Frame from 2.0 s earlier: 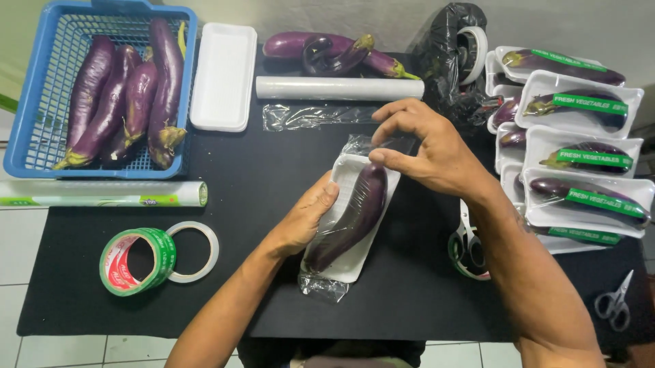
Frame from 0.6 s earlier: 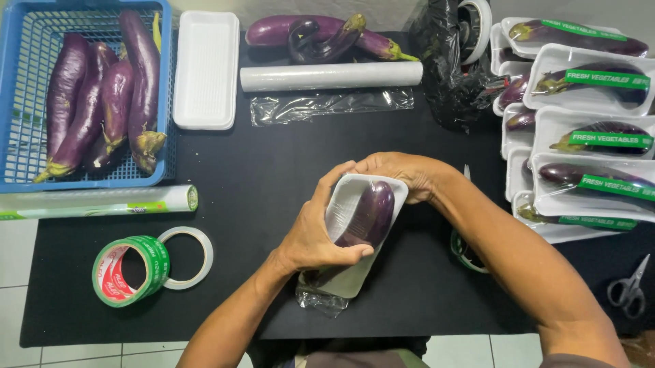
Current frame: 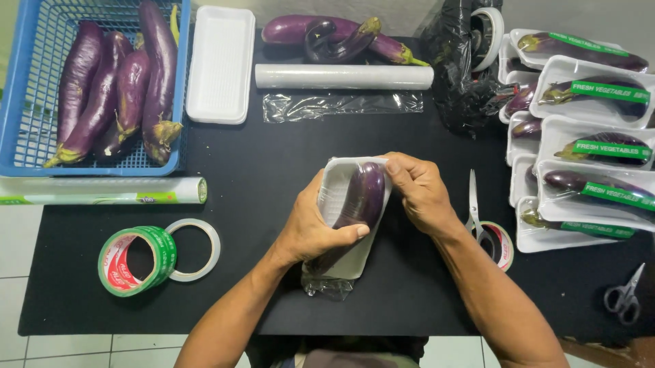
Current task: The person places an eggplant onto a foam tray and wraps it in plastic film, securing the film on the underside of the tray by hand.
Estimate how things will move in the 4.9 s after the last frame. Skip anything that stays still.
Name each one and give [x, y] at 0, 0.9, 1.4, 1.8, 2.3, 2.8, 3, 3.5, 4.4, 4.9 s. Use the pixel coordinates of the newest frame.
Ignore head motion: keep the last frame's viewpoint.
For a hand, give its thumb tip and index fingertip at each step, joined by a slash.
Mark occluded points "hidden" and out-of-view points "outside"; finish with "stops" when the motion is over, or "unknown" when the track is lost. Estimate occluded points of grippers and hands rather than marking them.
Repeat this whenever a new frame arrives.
white foam tray with eggplant in plastic film: [348, 218] [338, 212] [348, 226] [344, 214] [350, 222] [352, 228] [353, 232] [356, 231] [361, 223] [373, 229]
left hand: [370, 232]/[355, 178] [296, 151]/[317, 176] [342, 199]/[355, 213] [343, 235]/[350, 186] [350, 257]/[354, 197] [349, 258]/[357, 203] [350, 260]/[357, 202] [351, 262]/[360, 207] [380, 204]/[382, 146] [405, 231]/[372, 168]
right hand: [387, 157]/[368, 168] [338, 204]/[342, 194] [324, 244]/[310, 236] [363, 235]/[358, 225] [389, 156]/[391, 143] [384, 161]/[389, 151] [388, 158]/[390, 164] [394, 154]/[393, 160] [392, 143]/[401, 160] [388, 147]/[396, 165]

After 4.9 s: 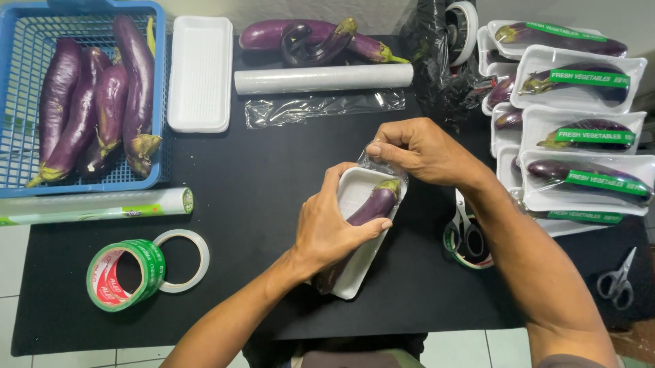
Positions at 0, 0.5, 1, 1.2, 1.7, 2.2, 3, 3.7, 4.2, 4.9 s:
white foam tray with eggplant in plastic film: [358, 228] [363, 234] [359, 238] [337, 218] [327, 222] [320, 220] [323, 199] [338, 202] [345, 204] [345, 204]
left hand: [388, 228]/[354, 167] [382, 236]/[345, 159] [381, 233]/[364, 187] [357, 202]/[329, 164] [294, 163]/[309, 193] [282, 158]/[308, 190] [304, 195]/[281, 164] [330, 239]/[326, 171] [392, 181]/[384, 134] [489, 77]/[458, 82]
right hand: [367, 146]/[377, 163] [350, 184]/[366, 199] [354, 202]/[341, 200] [386, 151]/[348, 157] [335, 169]/[349, 199] [322, 193]/[319, 170] [336, 233]/[335, 170] [348, 233]/[340, 176] [498, 68]/[492, 68] [481, 100]/[483, 103]

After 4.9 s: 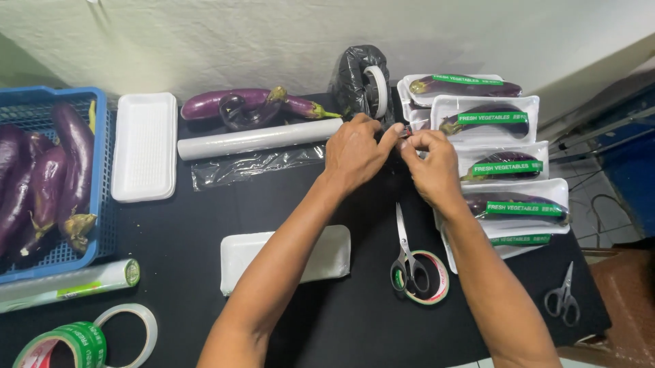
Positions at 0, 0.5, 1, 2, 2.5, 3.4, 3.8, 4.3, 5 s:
white foam tray with eggplant in plastic film: [286, 259] [286, 259] [272, 262] [281, 259] [281, 259] [281, 259] [283, 258] [289, 255] [281, 257]
left hand: [399, 129]/[379, 132] [322, 148]/[322, 127] [233, 308]/[202, 227] [312, 237]/[305, 193] [380, 152]/[375, 134] [263, 179]/[279, 169] [234, 319]/[214, 238] [240, 305]/[225, 246] [229, 270]/[220, 222]
right hand: [403, 146]/[405, 148] [388, 188]/[389, 192] [214, 264]/[226, 265] [421, 108]/[420, 114] [398, 115]/[400, 127] [362, 197]/[352, 206] [236, 302]/[245, 299] [234, 287]/[246, 274] [304, 214]/[308, 211]

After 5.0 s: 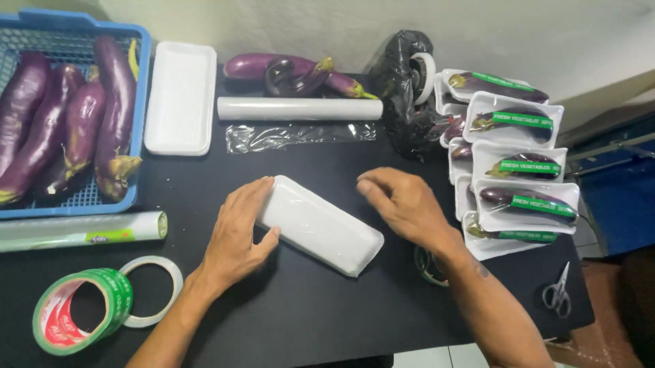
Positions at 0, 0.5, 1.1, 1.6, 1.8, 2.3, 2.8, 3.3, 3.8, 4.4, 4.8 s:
white foam tray with eggplant in plastic film: [318, 225] [319, 225] [319, 225] [319, 225] [319, 225] [314, 230] [320, 223] [290, 254] stops
left hand: [275, 229]/[272, 181] [424, 136]/[420, 118] [448, 120]/[423, 116] [391, 110]/[387, 105] [267, 161]/[288, 150] [243, 177]/[286, 168] [246, 177]/[278, 164] [374, 137]/[374, 123] [426, 140]/[421, 119] [445, 122]/[421, 115] [300, 154]/[305, 144]
right hand: [361, 182]/[359, 181] [442, 103]/[440, 113] [443, 134]/[443, 139] [417, 177]/[417, 182] [347, 229]/[350, 227] [281, 220]/[284, 211] [301, 195]/[325, 212] [453, 124]/[452, 118] [439, 107]/[439, 114] [443, 137]/[443, 144] [389, 212]/[395, 219]

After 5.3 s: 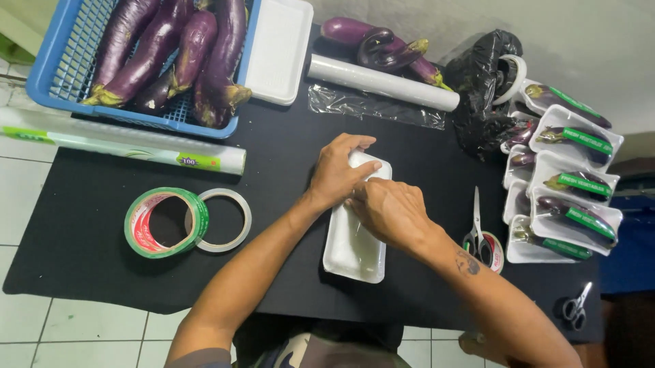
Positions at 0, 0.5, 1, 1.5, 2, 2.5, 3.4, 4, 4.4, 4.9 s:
left hand: [377, 164]/[373, 140] [376, 161]/[371, 135] [462, 145]/[466, 124] [505, 133]/[496, 118] [538, 121]/[503, 112] [401, 189]/[391, 162] [392, 188]/[378, 166] [358, 249]/[355, 248] [355, 209]/[356, 177] [386, 208]/[377, 162]
right hand: [356, 197]/[364, 210] [373, 204]/[401, 225] [570, 110]/[556, 112] [535, 111]/[527, 122] [513, 142]/[510, 145] [410, 245]/[411, 255] [382, 248]/[387, 266] [367, 252]/[370, 260] [365, 257]/[369, 265] [361, 258]/[369, 261]

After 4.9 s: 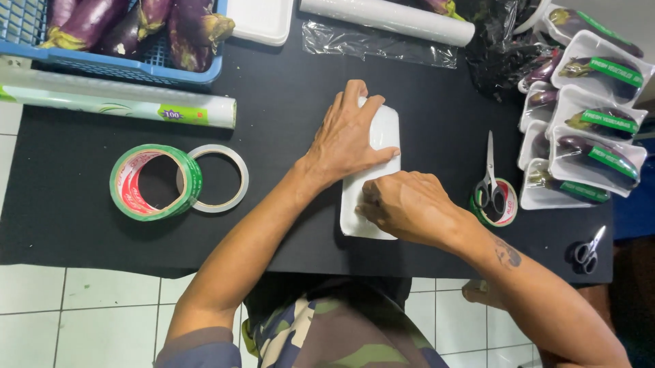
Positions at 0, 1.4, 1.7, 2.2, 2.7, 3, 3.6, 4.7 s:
white foam tray with eggplant in plastic film: [370, 170] [379, 156] [379, 156] [379, 156] [379, 156] [368, 169] [372, 167] [363, 165]
left hand: [393, 153]/[381, 102] [523, 76]/[525, 38] [507, 71]/[511, 47] [558, 49]/[520, 46] [537, 76]/[508, 57] [415, 134]/[399, 110] [406, 126]/[387, 107] [526, 80]/[525, 42]
right hand: [368, 206]/[376, 209] [560, 31]/[544, 40] [551, 33]/[544, 44] [544, 68]/[542, 72] [542, 94]/[528, 101] [421, 185]/[414, 186] [385, 222]/[387, 217] [569, 32]/[558, 35]

